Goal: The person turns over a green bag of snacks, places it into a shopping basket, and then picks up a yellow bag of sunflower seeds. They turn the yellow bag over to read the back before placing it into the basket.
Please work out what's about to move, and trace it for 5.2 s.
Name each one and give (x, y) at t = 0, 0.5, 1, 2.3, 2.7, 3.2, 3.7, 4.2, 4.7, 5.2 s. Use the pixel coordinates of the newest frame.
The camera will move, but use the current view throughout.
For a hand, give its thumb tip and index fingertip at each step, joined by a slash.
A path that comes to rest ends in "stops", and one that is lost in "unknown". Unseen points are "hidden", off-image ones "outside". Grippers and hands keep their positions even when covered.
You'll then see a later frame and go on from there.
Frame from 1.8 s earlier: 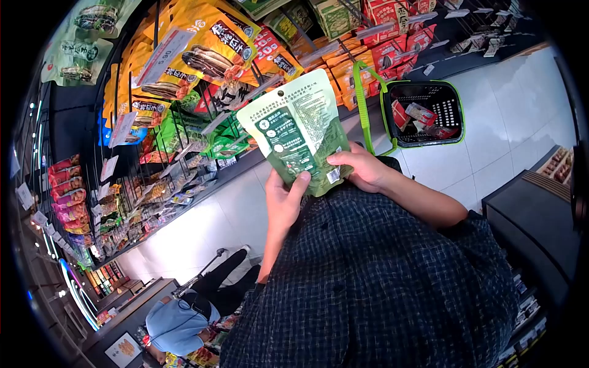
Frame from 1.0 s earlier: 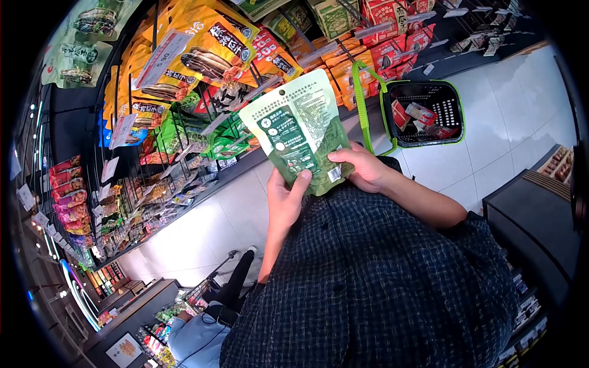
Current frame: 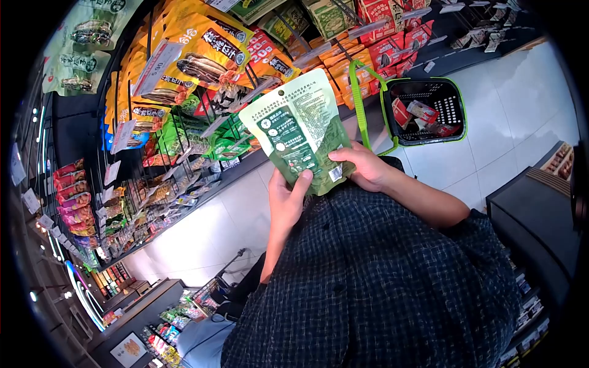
green and white snack bag: (299, 131) (306, 123) (298, 132) (307, 162) (312, 148) (310, 148) (314, 154) (313, 163) stops
right hand: (332, 153)/(316, 146) (338, 148)/(321, 139) (330, 155)/(314, 147) (328, 186)/(328, 170) (328, 176)/(325, 159) (333, 174)/(333, 158) (335, 194)/(336, 169) (333, 202)/(333, 176) (328, 202)/(328, 183) (331, 205)/(330, 183)

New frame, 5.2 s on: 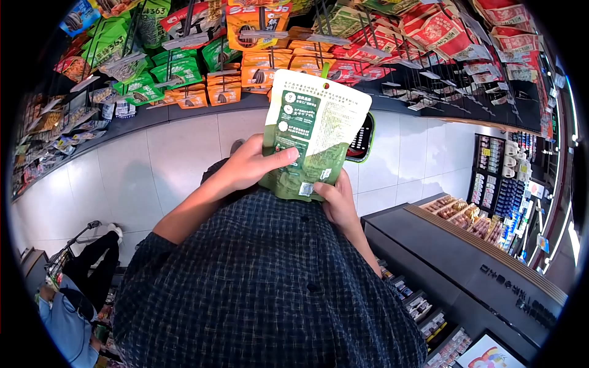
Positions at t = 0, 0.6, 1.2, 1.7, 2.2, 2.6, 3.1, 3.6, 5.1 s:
right hand: (315, 183)/(312, 161) (314, 185)/(312, 163) (315, 186)/(311, 164) (313, 186)/(311, 164) (313, 185)/(309, 163) (311, 183)/(309, 160) (310, 186)/(309, 161) (321, 170)/(310, 158) (329, 168)/(314, 153)

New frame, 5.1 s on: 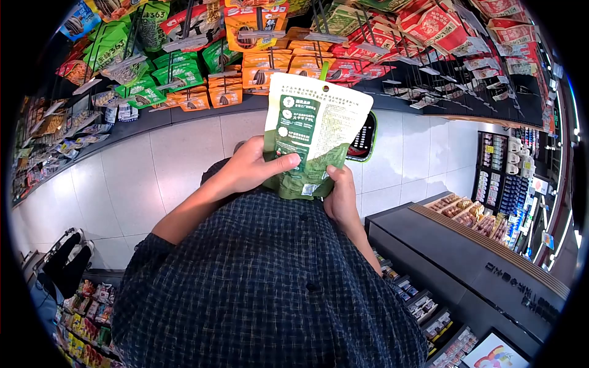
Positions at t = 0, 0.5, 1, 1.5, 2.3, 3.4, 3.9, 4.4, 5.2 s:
green and white snack bag: (315, 135) (314, 137) (313, 137) (313, 137) (276, 143) (327, 147) (323, 143) stops
left hand: (297, 160)/(300, 148) (297, 160)/(302, 147) (297, 160)/(300, 147) (298, 162)/(301, 149) (328, 169)/(327, 149) (367, 165)/(371, 143) (370, 174)/(364, 152) (368, 182)/(366, 160) (291, 149)/(283, 141)
right hand: (329, 167)/(313, 153) (329, 166)/(315, 151) (328, 164)/(313, 151) (329, 166)/(315, 153) (356, 177)/(378, 163) (352, 160)/(349, 161) (360, 156)/(356, 158) (332, 168)/(331, 168) (325, 174)/(323, 175)

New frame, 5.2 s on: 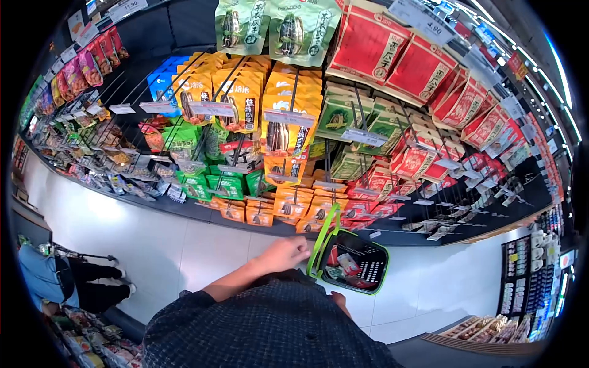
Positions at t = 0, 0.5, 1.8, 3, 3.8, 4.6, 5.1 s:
yellow sunflower seed bag: (287, 129) (287, 134) (329, 235) (321, 229) (296, 235) (299, 235) (302, 235)
left hand: (307, 255)/(303, 251) (273, 148)/(268, 142) (313, 239)/(317, 239) (292, 232)/(290, 217) (277, 237)/(296, 240) (282, 239)/(292, 239) (292, 256)/(297, 244)
right hand: (330, 292)/(329, 293) (310, 317)/(305, 319) (361, 245)/(343, 235) (316, 250)/(316, 243) (297, 262)/(300, 249) stops

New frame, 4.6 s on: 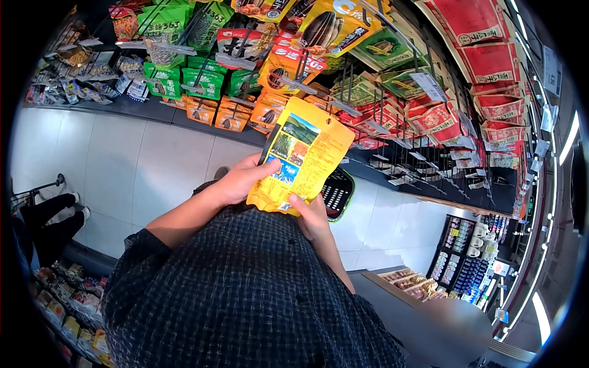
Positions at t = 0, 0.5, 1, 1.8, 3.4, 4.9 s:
yellow sunflower seed bag: (300, 158) (305, 158) (306, 155) (309, 168) (306, 167) (286, 153)
left hand: (276, 161)/(288, 161) (286, 188)/(293, 170) (289, 184)/(293, 171) (289, 200)/(295, 181) (285, 200)/(290, 180) (278, 171)/(279, 170)
right hand: (291, 195)/(292, 175) (290, 195)/(291, 178) (291, 192)/(293, 176) (287, 203)/(296, 182) (287, 201)/(296, 182) (292, 185)/(305, 168)

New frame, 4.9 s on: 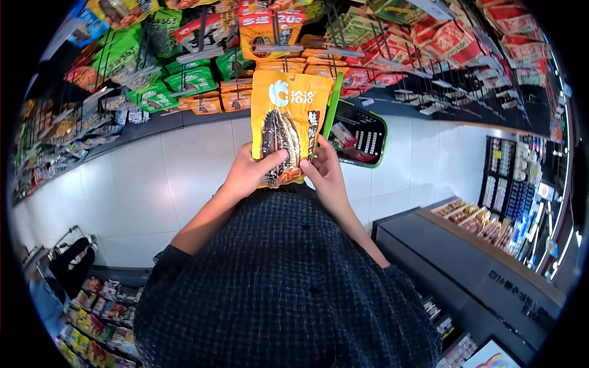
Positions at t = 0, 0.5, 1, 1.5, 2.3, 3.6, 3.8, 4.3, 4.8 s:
yellow sunflower seed bag: (287, 129) (319, 127) (362, 126) (356, 122) (363, 111) (368, 153) (364, 158) (360, 152) (353, 145)
left hand: (283, 152)/(286, 149) (316, 143)/(317, 142) (367, 150)/(361, 149) (365, 148)/(360, 148) (358, 138)/(352, 137) (364, 152)/(355, 145) (358, 156)/(351, 151) (347, 159)/(339, 157) (353, 155)/(346, 153)
right hand: (304, 161)/(315, 137) (337, 153)/(342, 142) (384, 146)/(381, 139) (384, 138)/(378, 130) (385, 137)/(380, 130) (364, 155)/(357, 159) (356, 160)/(351, 166) (351, 154)/(350, 162) (340, 152)/(335, 159)

